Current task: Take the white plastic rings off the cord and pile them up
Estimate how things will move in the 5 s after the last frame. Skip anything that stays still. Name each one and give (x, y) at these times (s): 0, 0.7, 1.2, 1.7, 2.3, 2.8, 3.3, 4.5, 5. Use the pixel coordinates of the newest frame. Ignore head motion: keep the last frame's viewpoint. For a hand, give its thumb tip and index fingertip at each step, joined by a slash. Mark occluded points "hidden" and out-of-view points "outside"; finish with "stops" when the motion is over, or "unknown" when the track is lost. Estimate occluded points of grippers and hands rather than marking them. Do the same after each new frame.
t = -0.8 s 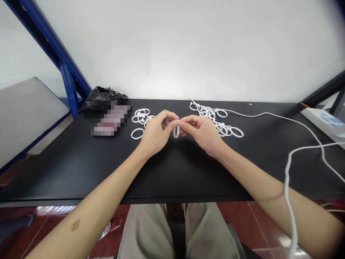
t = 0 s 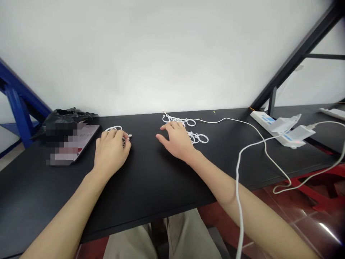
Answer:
white plastic ring: hidden (168, 120) (166, 128) (144, 134) (145, 142) (146, 144) (146, 140) (147, 134) (148, 138)
left hand: (128, 139)/(128, 140) (128, 136)/(129, 137) (128, 136)/(127, 135) (141, 133)/(141, 135) (148, 143)/(146, 137) (144, 140)/(144, 141) (147, 137)/(145, 135) (139, 134)/(140, 131) (143, 137)/(143, 136)
right hand: (158, 135)/(161, 130) (165, 129)/(171, 120) (165, 130)/(167, 132) (147, 141)/(147, 142) (146, 139)/(146, 139) (147, 139)/(146, 141) (149, 136)/(146, 138) (154, 140)/(152, 141) (150, 145)/(149, 142)

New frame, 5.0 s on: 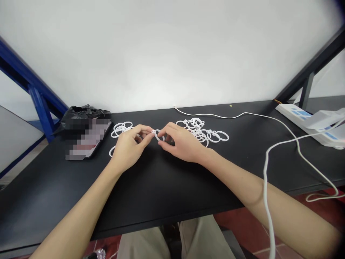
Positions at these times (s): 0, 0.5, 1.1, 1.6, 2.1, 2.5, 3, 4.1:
white plastic ring: (159, 135) (160, 142) (161, 140) (147, 134) hidden hidden hidden hidden
white plastic ring: hidden hidden hidden hidden (185, 124) (175, 116) (172, 131) (180, 118)
left hand: (154, 134)/(154, 133) (157, 137)/(156, 136) (157, 136)/(157, 136) (151, 130)/(150, 129) (139, 133)/(141, 131) (144, 132)/(147, 128) (157, 142)/(160, 131) (171, 139)/(173, 138)
right hand: (161, 142)/(160, 139) (160, 139)/(158, 139) (160, 137)/(159, 138) (165, 130)/(162, 129) (185, 125)/(184, 128) (178, 120)/(172, 115) (176, 130)/(170, 129) (180, 112)/(177, 111)

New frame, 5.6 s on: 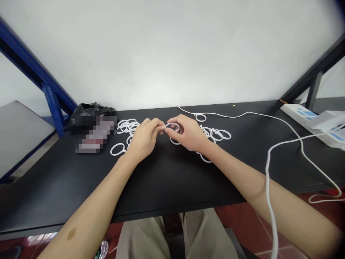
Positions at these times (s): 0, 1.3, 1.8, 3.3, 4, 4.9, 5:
white plastic ring: (172, 128) (146, 127) hidden hidden hidden hidden hidden
white plastic ring: (176, 140) (171, 134) (167, 125) (167, 133) (143, 127) hidden hidden
white plastic ring: hidden hidden hidden hidden (184, 126) (172, 123) (167, 129)
left hand: (161, 126)/(165, 130) (147, 125)/(144, 119) (160, 125)/(161, 125) (165, 128)/(163, 129) (148, 123)/(149, 123) (160, 128)/(163, 121) (163, 129)/(168, 124)
right hand: (166, 130)/(167, 125) (173, 138)/(173, 140) (172, 123)/(170, 124) (167, 130)/(166, 130) (181, 130)/(185, 125) (175, 128)/(173, 129) (171, 131)/(169, 132)

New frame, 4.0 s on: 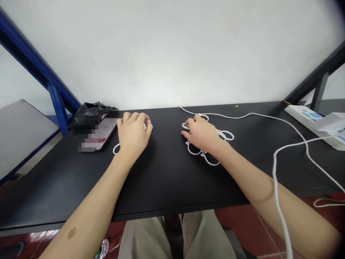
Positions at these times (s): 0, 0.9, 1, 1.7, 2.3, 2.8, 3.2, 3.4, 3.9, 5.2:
white plastic ring: (186, 126) (174, 123) (169, 129) (169, 122) (169, 123) (150, 123) (152, 127) hidden hidden hidden
white plastic ring: hidden hidden hidden hidden hidden (186, 124) (183, 119) (168, 122) (164, 128) (165, 131)
left hand: (150, 123)/(151, 123) (162, 128)/(165, 121) (165, 129)/(171, 124) (162, 123)/(165, 125) (162, 123)/(166, 124) (151, 127)/(150, 129) (146, 130)/(149, 128) (158, 127)/(162, 115) (163, 122)/(164, 123) (171, 136)/(172, 124)
right hand: (183, 131)/(187, 125) (177, 128)/(175, 129) (173, 131)/(171, 132) (175, 117)/(172, 117) (174, 119)/(174, 122) (184, 131)/(187, 129) (185, 125)/(185, 126) (173, 125)/(171, 127) (173, 124)/(170, 122) (172, 127)/(167, 129)

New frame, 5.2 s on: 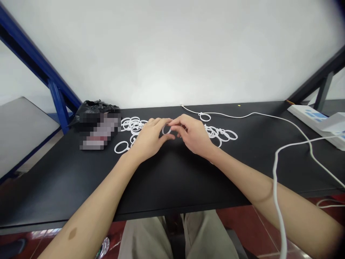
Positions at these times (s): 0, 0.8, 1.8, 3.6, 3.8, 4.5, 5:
white plastic ring: (167, 129) (167, 129) (155, 125) hidden hidden hidden hidden
white plastic ring: hidden hidden hidden (130, 107) (136, 113) hidden hidden
white plastic ring: hidden hidden hidden hidden hidden (185, 118) (168, 118)
left hand: (173, 135)/(173, 123) (171, 134)/(172, 124) (155, 130)/(151, 124) (136, 111)/(131, 98) (140, 118)/(136, 104) (161, 124)/(162, 119) (164, 128)/(167, 113)
right hand: (174, 126)/(169, 127) (173, 127)/(169, 130) (185, 133)/(185, 133) (185, 116)/(182, 116) (192, 118)/(196, 120) (185, 122)/(184, 123) (175, 125)/(169, 125)

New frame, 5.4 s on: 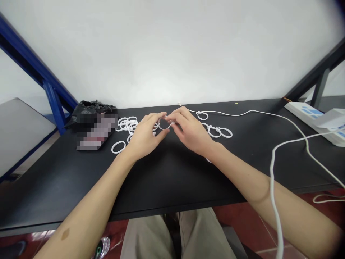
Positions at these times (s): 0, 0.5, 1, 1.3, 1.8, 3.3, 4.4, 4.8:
white plastic ring: (164, 123) (168, 128) (168, 129) (152, 123) hidden hidden hidden hidden
white plastic ring: hidden hidden hidden (190, 126) (186, 123) (164, 128) (168, 129) (169, 130)
left hand: (167, 130)/(168, 115) (171, 133)/(173, 120) (171, 133)/(173, 123) (154, 127)/(155, 117) (160, 130)/(162, 121) (169, 124)/(168, 115) (173, 136)/(172, 120) (171, 134)/(174, 122)
right hand: (175, 125)/(165, 122) (169, 124)/(170, 125) (170, 124)/(171, 127) (178, 129)/(185, 125) (183, 132)/(180, 133) (168, 125)/(169, 131) (169, 122)/(168, 125) (169, 122)/(169, 127)

